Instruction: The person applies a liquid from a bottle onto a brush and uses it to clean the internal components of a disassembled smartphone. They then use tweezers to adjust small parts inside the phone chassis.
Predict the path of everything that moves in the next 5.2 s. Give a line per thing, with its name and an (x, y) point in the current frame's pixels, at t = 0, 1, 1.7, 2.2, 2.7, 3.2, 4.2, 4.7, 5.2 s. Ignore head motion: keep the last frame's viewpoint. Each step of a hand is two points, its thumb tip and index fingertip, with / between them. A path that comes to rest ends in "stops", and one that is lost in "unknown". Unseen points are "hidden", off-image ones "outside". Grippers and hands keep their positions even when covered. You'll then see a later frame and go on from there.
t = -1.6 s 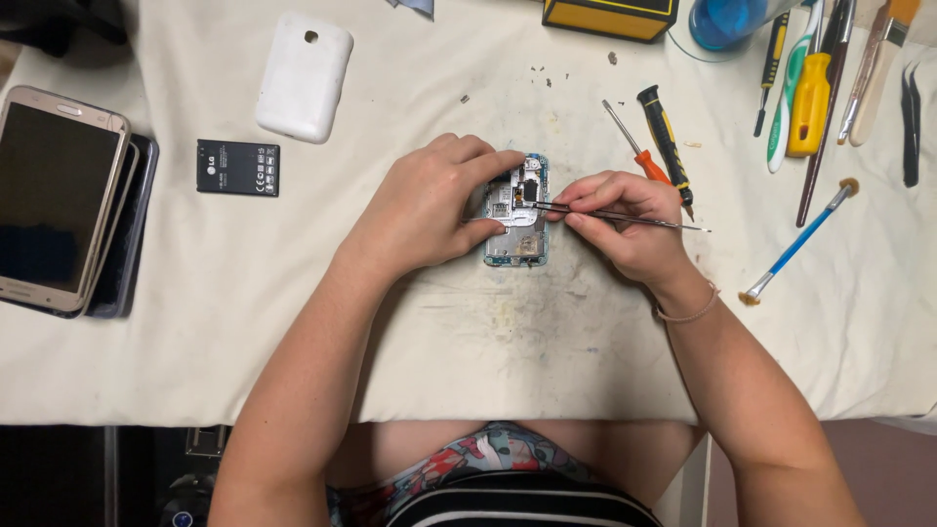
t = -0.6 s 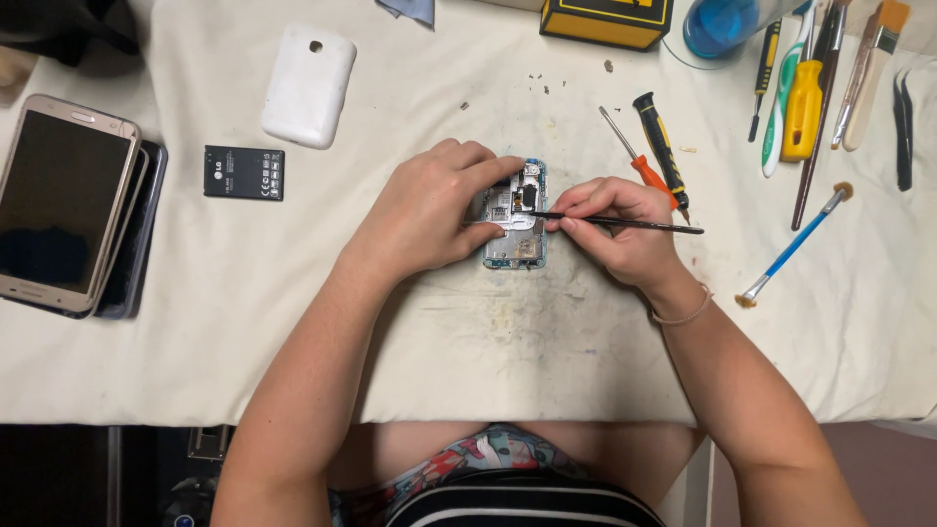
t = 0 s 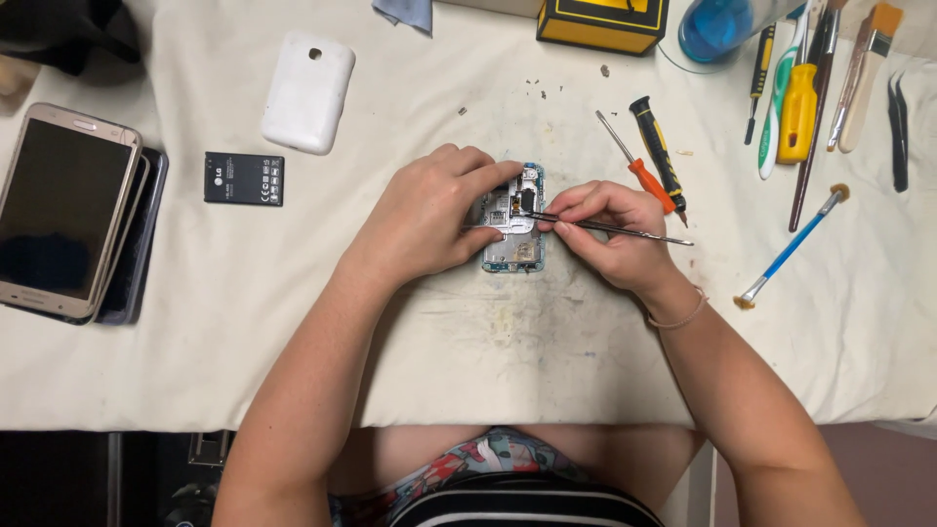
long black straight tweezers: (609, 228) (610, 228) (609, 224) (633, 218) (629, 223) (612, 226) stops
right hand: (553, 227)/(564, 224) (550, 226)/(559, 222) (553, 221)/(566, 218) (571, 210)/(587, 205) (568, 214)/(582, 206) (556, 224)/(568, 220) stops

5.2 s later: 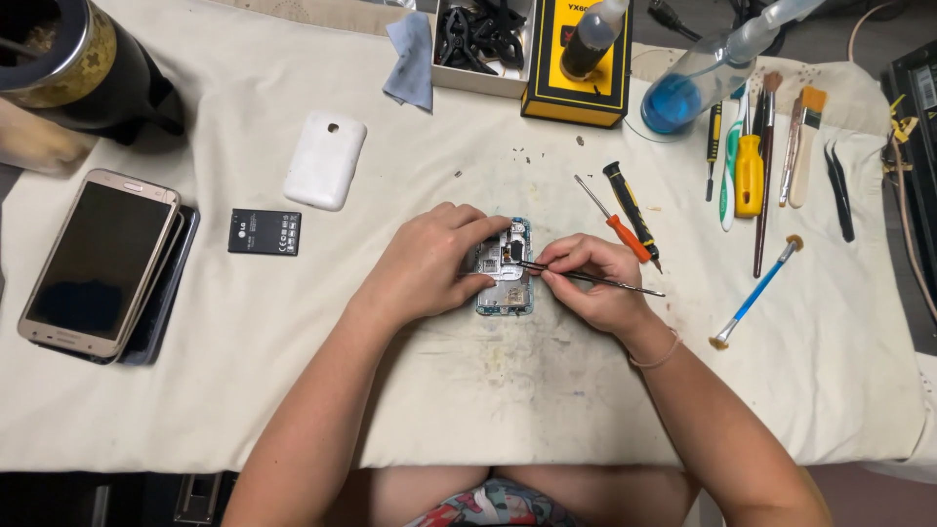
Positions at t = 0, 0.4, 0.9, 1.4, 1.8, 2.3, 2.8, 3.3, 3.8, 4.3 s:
long black straight tweezers: (590, 278) (588, 281) (586, 280) (588, 278) (588, 279) (592, 276) (593, 277) (590, 279) (588, 280) (616, 269)
right hand: (541, 272)/(551, 271) (535, 276)/(546, 275) (533, 275)/(545, 272) (538, 273)/(549, 269) (534, 274)/(545, 270) (542, 270)/(553, 271) (541, 273)/(553, 272) (539, 272)/(550, 270) (538, 274)/(547, 273) (561, 256)/(577, 256)

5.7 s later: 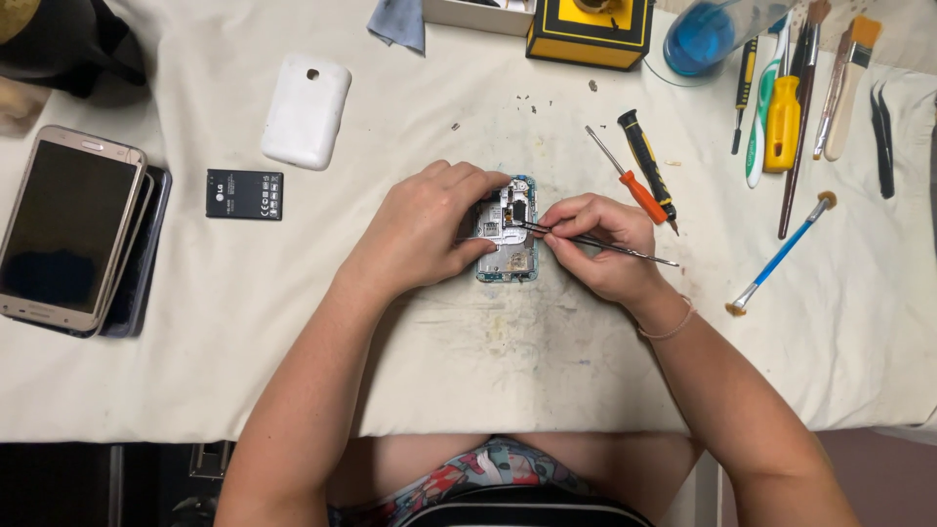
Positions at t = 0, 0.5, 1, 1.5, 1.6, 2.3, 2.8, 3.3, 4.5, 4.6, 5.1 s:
long black straight tweezers: (599, 244) (600, 245) (597, 245) (596, 245) (596, 244) (602, 230) (597, 239) (586, 259) (592, 251) (587, 257) (572, 284)
right hand: (543, 237)/(555, 236) (546, 236)/(557, 234) (542, 236)/(551, 236) (541, 237)/(550, 237) (541, 234)/(550, 235) (547, 224)/(557, 227) (542, 231)/(552, 236) (530, 242)/(527, 229) (540, 238)/(543, 230) (536, 239)/(540, 236) (533, 243)/(538, 256)

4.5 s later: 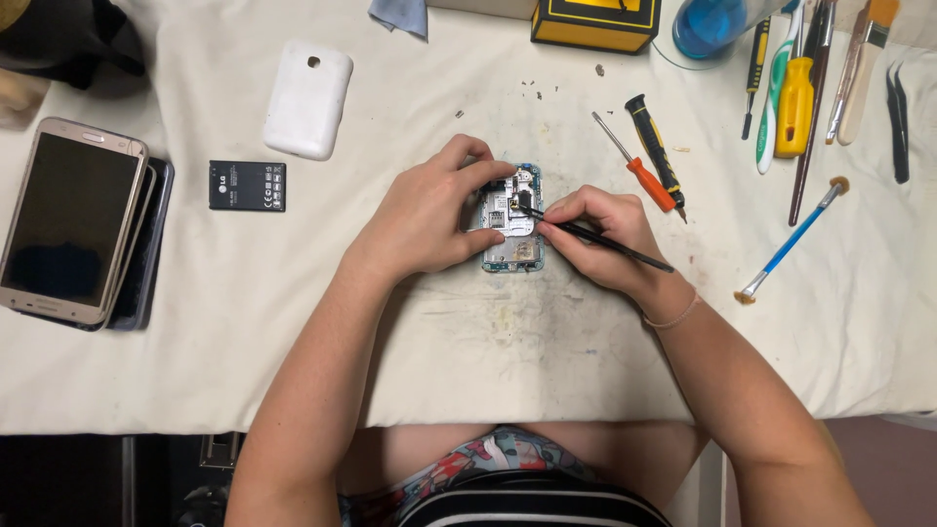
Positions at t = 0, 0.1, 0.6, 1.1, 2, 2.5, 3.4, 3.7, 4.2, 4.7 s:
long black straight tweezers: (599, 239) (595, 244) (579, 272) (614, 228) (604, 240) (610, 237) (612, 226) (614, 219) (627, 210) (611, 206)
left hand: (495, 241)/(508, 173) (494, 242)/(509, 173) (495, 239)/(510, 173) (497, 241)/(510, 174) (498, 227)/(519, 166) (503, 220)/(516, 156) (503, 224)/(519, 159) (503, 224)/(520, 158) (504, 224)/(511, 152) (504, 225)/(517, 158)
right hand: (547, 226)/(549, 217) (543, 227)/(547, 224) (539, 231)/(545, 244) (552, 218)/(564, 218) (550, 226)/(560, 201) (554, 219)/(560, 213) (550, 217)/(557, 208) (556, 205)/(563, 198) (565, 189)/(578, 185) (548, 188)/(565, 178)

